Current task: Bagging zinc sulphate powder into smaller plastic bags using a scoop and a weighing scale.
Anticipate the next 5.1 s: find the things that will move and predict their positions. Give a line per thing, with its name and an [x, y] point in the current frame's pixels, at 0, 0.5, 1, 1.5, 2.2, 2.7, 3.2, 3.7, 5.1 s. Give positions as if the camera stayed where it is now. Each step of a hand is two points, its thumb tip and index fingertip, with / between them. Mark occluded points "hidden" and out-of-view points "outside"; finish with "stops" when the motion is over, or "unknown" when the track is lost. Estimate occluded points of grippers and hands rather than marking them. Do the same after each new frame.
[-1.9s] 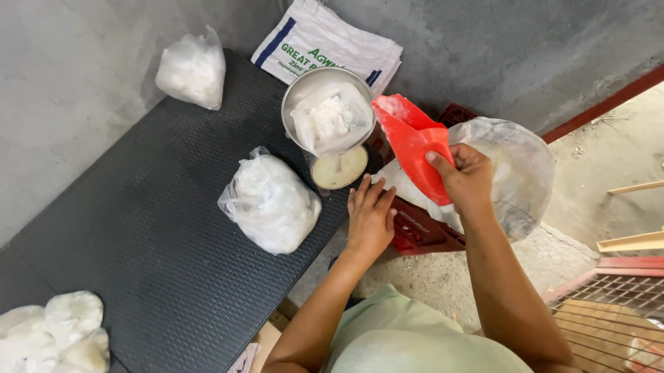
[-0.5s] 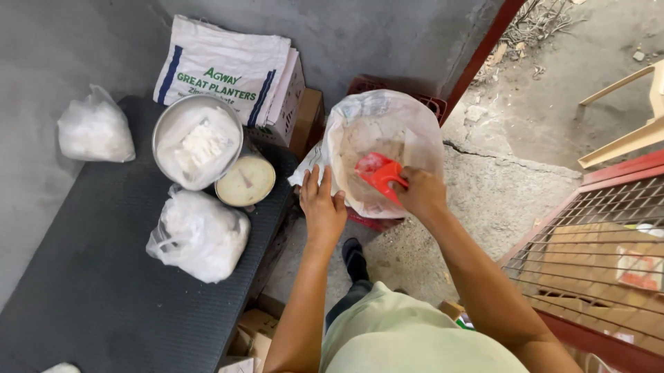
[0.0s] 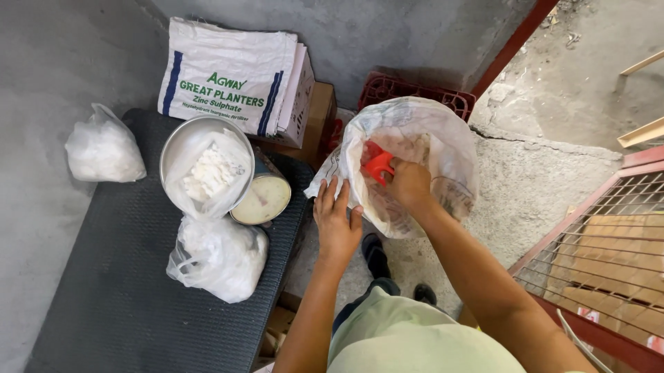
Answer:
red plastic scoop: [378, 166] [390, 177] [427, 224] [384, 294] [115, 268] [135, 258] [257, 270] [447, 231] hidden
large open white sack of powder: [413, 155] [408, 160] [399, 165] [412, 150] stops
left hand: [360, 208]/[347, 183] [362, 204]/[346, 180] [368, 236]/[342, 219] [330, 274]/[303, 264] [253, 226]/[233, 203] [253, 239]/[236, 215] [314, 252]/[298, 233] [404, 250]/[392, 226] [225, 218]/[199, 203]
right hand: [384, 176]/[393, 168] [405, 188]/[413, 181] [443, 209]/[453, 197] [398, 240]/[399, 223] [226, 189]/[224, 172] [231, 185]/[233, 173] [309, 189]/[324, 176] [441, 196]/[447, 188] [244, 160]/[240, 138]

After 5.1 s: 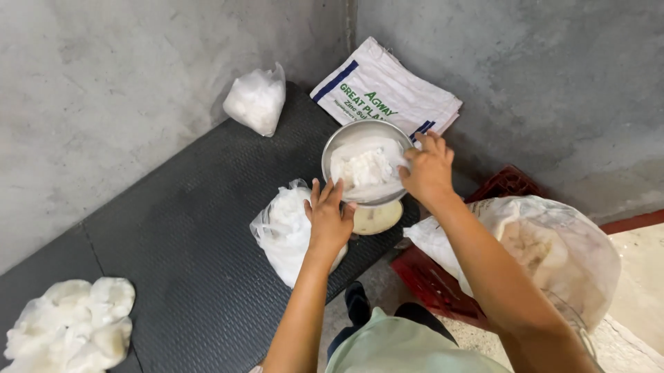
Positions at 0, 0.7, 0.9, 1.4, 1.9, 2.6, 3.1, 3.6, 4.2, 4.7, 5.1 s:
small clear plastic bag of powder: [367, 167] [367, 147] [370, 144] [364, 135] [386, 121] [377, 173] [364, 173] [418, 148] [361, 133] [372, 145] [366, 146]
left hand: [353, 206]/[341, 181] [318, 152]/[299, 122] [322, 152]/[305, 124] [368, 154]/[325, 123] [368, 142]/[366, 126] [382, 162]/[385, 155] [362, 141]/[362, 144] [398, 133]/[413, 126] [347, 148]/[350, 135] [373, 150]/[371, 149] [374, 163]/[371, 160]
right hand: [396, 172]/[406, 154] [438, 93]/[440, 84] [447, 91]/[454, 75] [364, 108]/[363, 95] [430, 21]/[432, 2] [404, 121]/[398, 131] [410, 153]/[406, 160] [365, 188]/[352, 195] [373, 164]/[369, 144] [381, 155]/[382, 151] [378, 159]/[381, 154]

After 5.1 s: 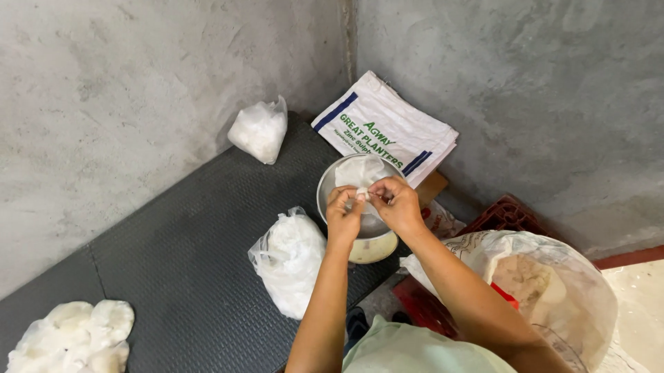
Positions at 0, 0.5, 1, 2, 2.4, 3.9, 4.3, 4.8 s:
small clear plastic bag of powder: [360, 181] [357, 181] [376, 185] [368, 198] [327, 205] outside outside outside
left hand: [365, 199]/[363, 197] [361, 191]/[357, 193] [362, 187]/[356, 185] [348, 194]/[349, 189] [305, 214]/[300, 212] outside outside outside
right hand: [370, 196]/[373, 190] [365, 192]/[369, 190] [376, 165]/[376, 163] [388, 196]/[380, 184] [343, 185]/[336, 176] outside outside outside

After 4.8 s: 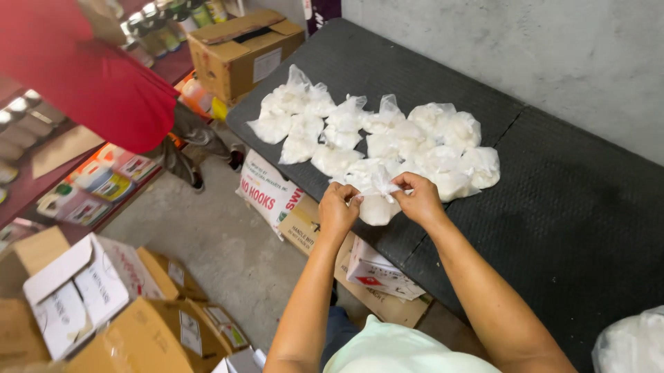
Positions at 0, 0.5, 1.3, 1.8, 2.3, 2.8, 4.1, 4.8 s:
small clear plastic bag of powder: [378, 203] [352, 184] hidden hidden hidden hidden hidden hidden
bulging plastic bag of spare bags: [633, 344] [633, 344] [633, 344] [633, 344] [633, 344] [663, 349] [649, 343] outside
left hand: [360, 198]/[357, 196] [335, 166]/[336, 162] [388, 176]/[389, 168] [511, 327]/[522, 321] outside [654, 340]/outside [652, 292]/[654, 293] outside
right hand: [392, 189]/[392, 185] [367, 175]/[369, 170] [392, 207]/[407, 198] outside outside [656, 370]/outside [651, 357]/outside [657, 366]/outside

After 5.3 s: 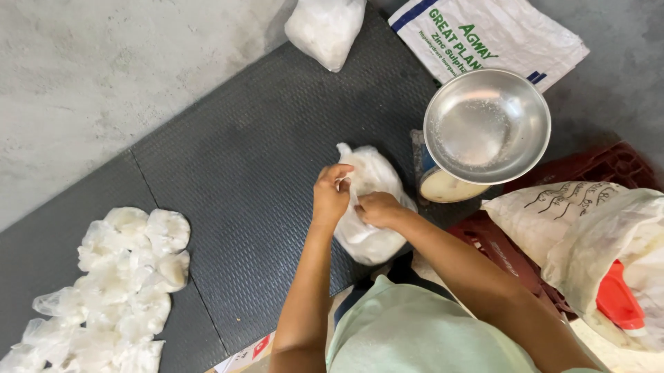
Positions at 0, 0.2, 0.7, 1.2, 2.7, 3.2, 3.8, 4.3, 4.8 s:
bulging plastic bag of spare bags: [369, 207] [378, 220] [376, 218] [354, 209] [345, 229] stops
empty clear plastic bag: hidden hidden hidden hidden [341, 182] [378, 188] [323, 198] [323, 223] [351, 214]
left hand: [347, 180]/[347, 168] [360, 187]/[367, 182] [349, 182]/[348, 182] [321, 174]/[322, 171] [328, 181]/[325, 182] [359, 218]/[356, 206] [325, 208]/[329, 212] [329, 229]/[316, 242] [350, 212]/[351, 188]
right hand: [356, 210]/[361, 210] [370, 216]/[369, 214] [367, 224]/[362, 218] [356, 236]/[355, 219] [351, 192]/[371, 147] [425, 131]/[427, 132] [344, 218]/[341, 198] [351, 204]/[339, 191] [368, 205]/[366, 190]

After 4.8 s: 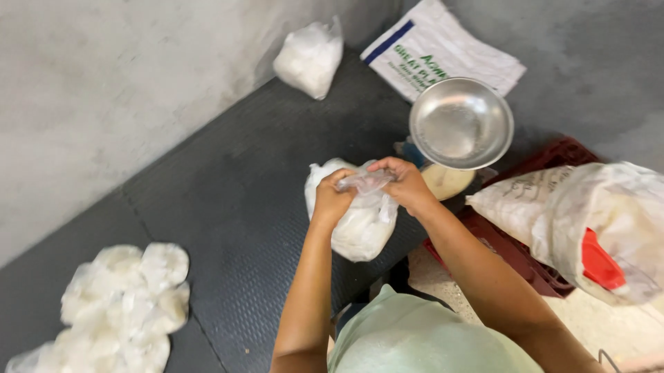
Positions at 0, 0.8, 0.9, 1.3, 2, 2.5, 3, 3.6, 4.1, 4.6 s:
large open white sack of powder: [586, 226] [586, 226] [586, 226] [586, 226] [586, 226] [586, 226] [586, 226] [586, 226] [575, 244] [559, 202]
empty clear plastic bag: [365, 181] [459, 136] [457, 133] [453, 130] [457, 127] [438, 132] [440, 127] [427, 137] stops
left hand: [359, 191]/[357, 169] [427, 147]/[416, 134] [413, 122]/[407, 110] [422, 134]/[418, 107] [435, 129]/[419, 124] [411, 146]/[406, 123] [454, 133]/[451, 115] [560, 176]/[561, 146] [561, 247]/[522, 212] [521, 186]/[507, 188]
right hand: [373, 182]/[369, 171] [524, 111]/[515, 97] [519, 116]/[513, 102] [515, 104]/[506, 97] [509, 125]/[508, 93] [490, 126]/[477, 104] [492, 132]/[483, 107] [620, 206]/[633, 191] outside outside

